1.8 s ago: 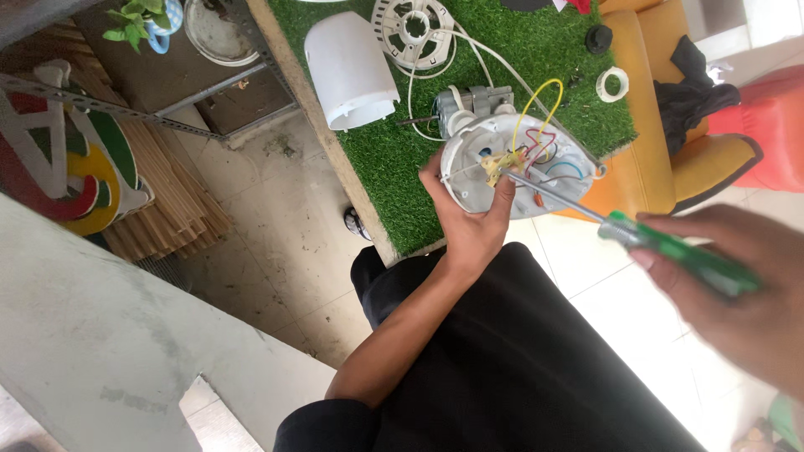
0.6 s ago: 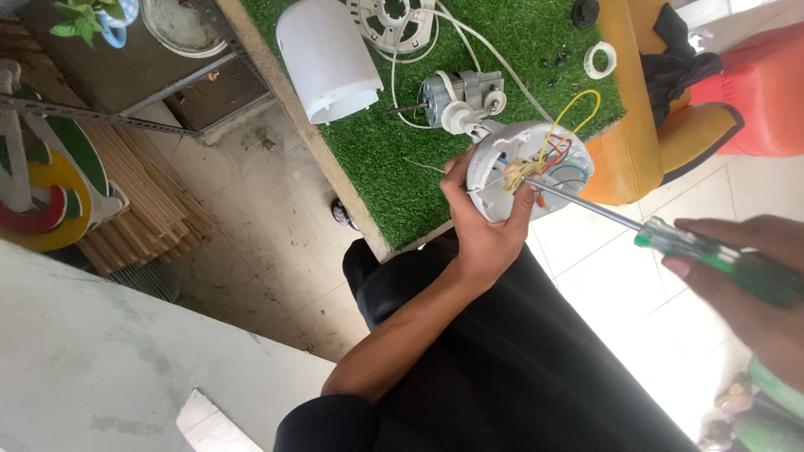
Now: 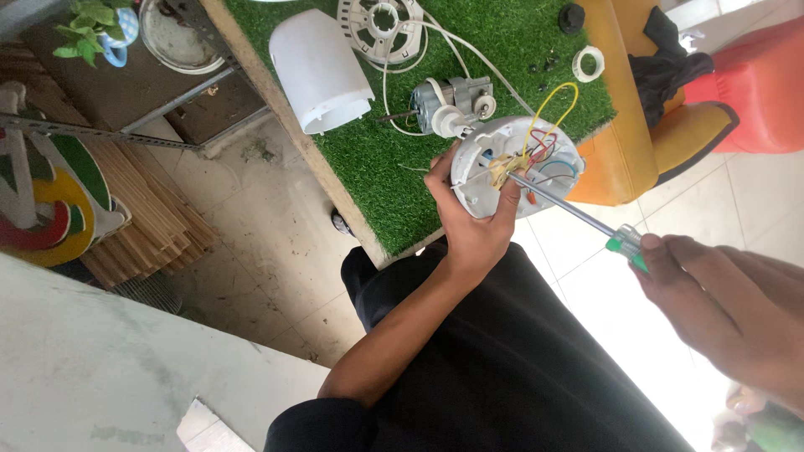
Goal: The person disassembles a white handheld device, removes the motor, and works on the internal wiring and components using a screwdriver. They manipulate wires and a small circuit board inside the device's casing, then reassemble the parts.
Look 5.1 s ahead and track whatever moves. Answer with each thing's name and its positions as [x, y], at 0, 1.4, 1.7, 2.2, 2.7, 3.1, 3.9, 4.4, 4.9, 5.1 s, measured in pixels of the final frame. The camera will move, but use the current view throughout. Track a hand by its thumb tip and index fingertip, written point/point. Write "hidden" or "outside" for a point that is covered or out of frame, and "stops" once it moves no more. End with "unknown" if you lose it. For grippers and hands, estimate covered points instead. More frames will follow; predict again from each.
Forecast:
white fan base with wiring and attached motor: [516, 168] [509, 149] [506, 152] [507, 155] [493, 115] [484, 102] [473, 105] [468, 102] [472, 105] [479, 106]
green-handled screwdriver: [624, 242] [586, 201] [588, 200] [612, 183] outside [688, 118] [606, 89] [586, 95] [524, 80] [509, 93]
left hand: [515, 182]/[460, 148] [498, 160]/[434, 131] [496, 159]/[433, 132] [502, 162]/[440, 137] [477, 115]/[406, 88] [479, 104]/[420, 75] [470, 112]/[425, 79] [467, 109]/[415, 72] [463, 105]/[394, 56] [476, 108]/[401, 58]
right hand: [654, 289]/[640, 237] [634, 256]/[606, 199] [621, 244]/[617, 184] [640, 179]/[628, 159] outside [683, 158]/[674, 131] [602, 117]/[602, 96] [577, 116]/[552, 102] [519, 123]/[487, 83] [514, 130]/[486, 90]

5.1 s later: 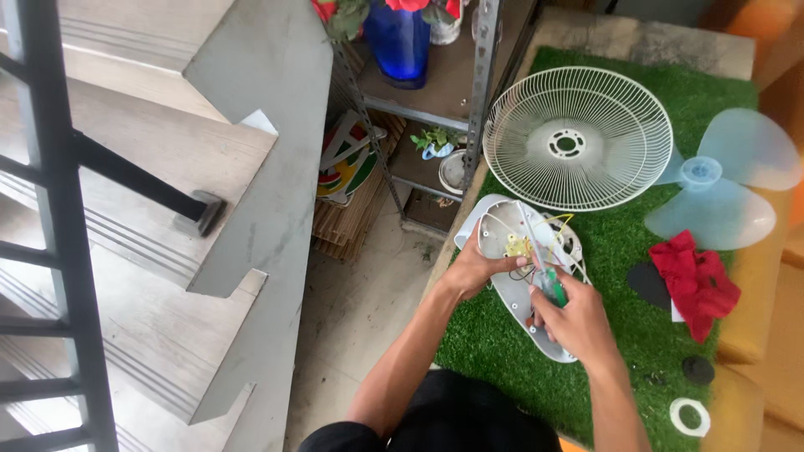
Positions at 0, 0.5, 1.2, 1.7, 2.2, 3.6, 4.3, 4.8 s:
white fan base with wiring and attached motor: [530, 276] [535, 280] [533, 260] [530, 253] [524, 246] [524, 251] [512, 241] [507, 237]
green-handled screwdriver: [545, 272] [557, 277] [561, 265] [558, 259] [727, 353] [702, 372] [537, 243] [532, 235]
left hand: [523, 268]/[508, 217] [529, 270]/[512, 217] [529, 255]/[515, 210] [528, 248]/[516, 204] [516, 244]/[511, 215] [516, 247]/[508, 220] [511, 240]/[496, 207] [507, 237]/[494, 206]
right hand: [531, 294]/[534, 261] [540, 295]/[539, 265] [542, 284]/[543, 247] [539, 276]/[541, 238] [685, 344]/[688, 343] [666, 363]/[666, 364] [516, 247]/[523, 245] [509, 241]/[518, 239]

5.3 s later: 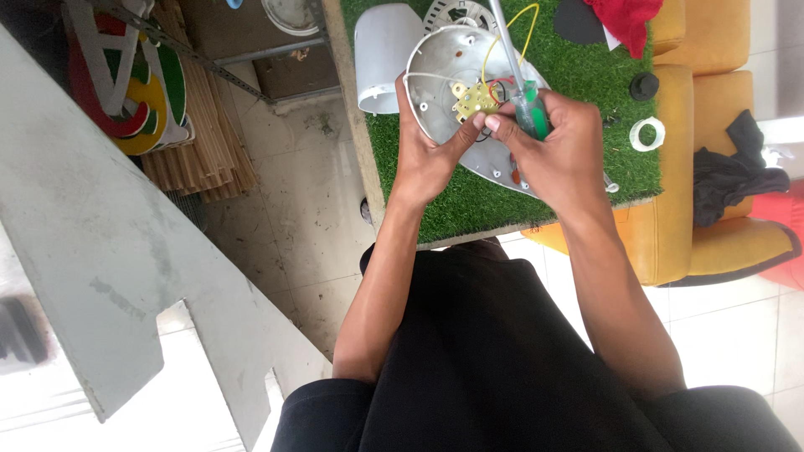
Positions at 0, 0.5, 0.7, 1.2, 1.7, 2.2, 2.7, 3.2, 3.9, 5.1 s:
white fan base with wiring and attached motor: [484, 112] [480, 108] [482, 109] [480, 110] [482, 111] [519, 129] [537, 122] [503, 107] [537, 119] [640, 193]
green-handled screwdriver: [524, 93] [517, 102] [523, 100] [524, 99] [553, 109] [646, 201] [690, 222] [648, 210] [650, 169] [650, 169]
left hand: [485, 115]/[439, 68] [482, 115]/[434, 69] [482, 116]/[435, 70] [481, 118]/[432, 70] [480, 114]/[432, 68] [516, 136]/[463, 68] [532, 129]/[484, 58] [494, 112]/[448, 68] [537, 118]/[502, 72] [621, 202]/[630, 178]
right hand: [491, 120]/[499, 117] [490, 127]/[495, 116] [484, 117]/[497, 113] [490, 129]/[495, 117] [522, 134]/[536, 129] [577, 212]/[576, 218] [605, 210]/[596, 206] [587, 206]/[580, 202] [614, 149]/[598, 141] [755, 53]/[720, 1]

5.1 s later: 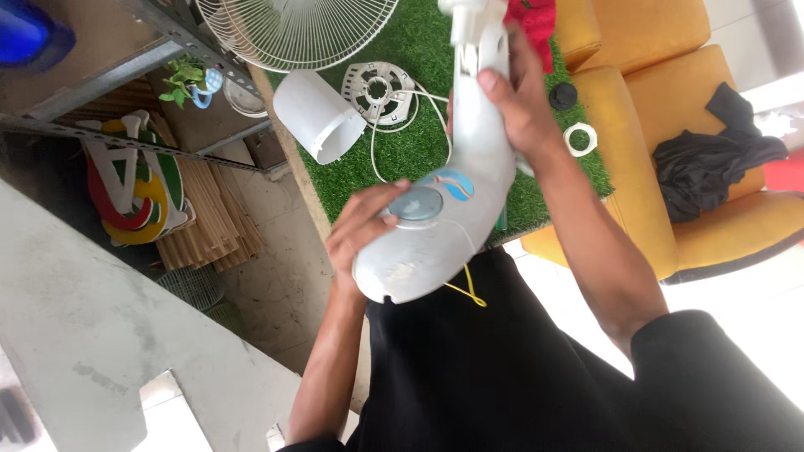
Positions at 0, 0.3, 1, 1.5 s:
white fan base with wiring and attached motor: [431, 223] [422, 197] [394, 223] [373, 207]
left hand: [415, 235]/[398, 214] [394, 197]/[378, 177] [388, 249]/[363, 193] [367, 210]/[335, 174]
right hand: [482, 77]/[479, 29] [497, 41]/[484, 6] [438, 147]/[429, 153] [415, 166]/[394, 181]

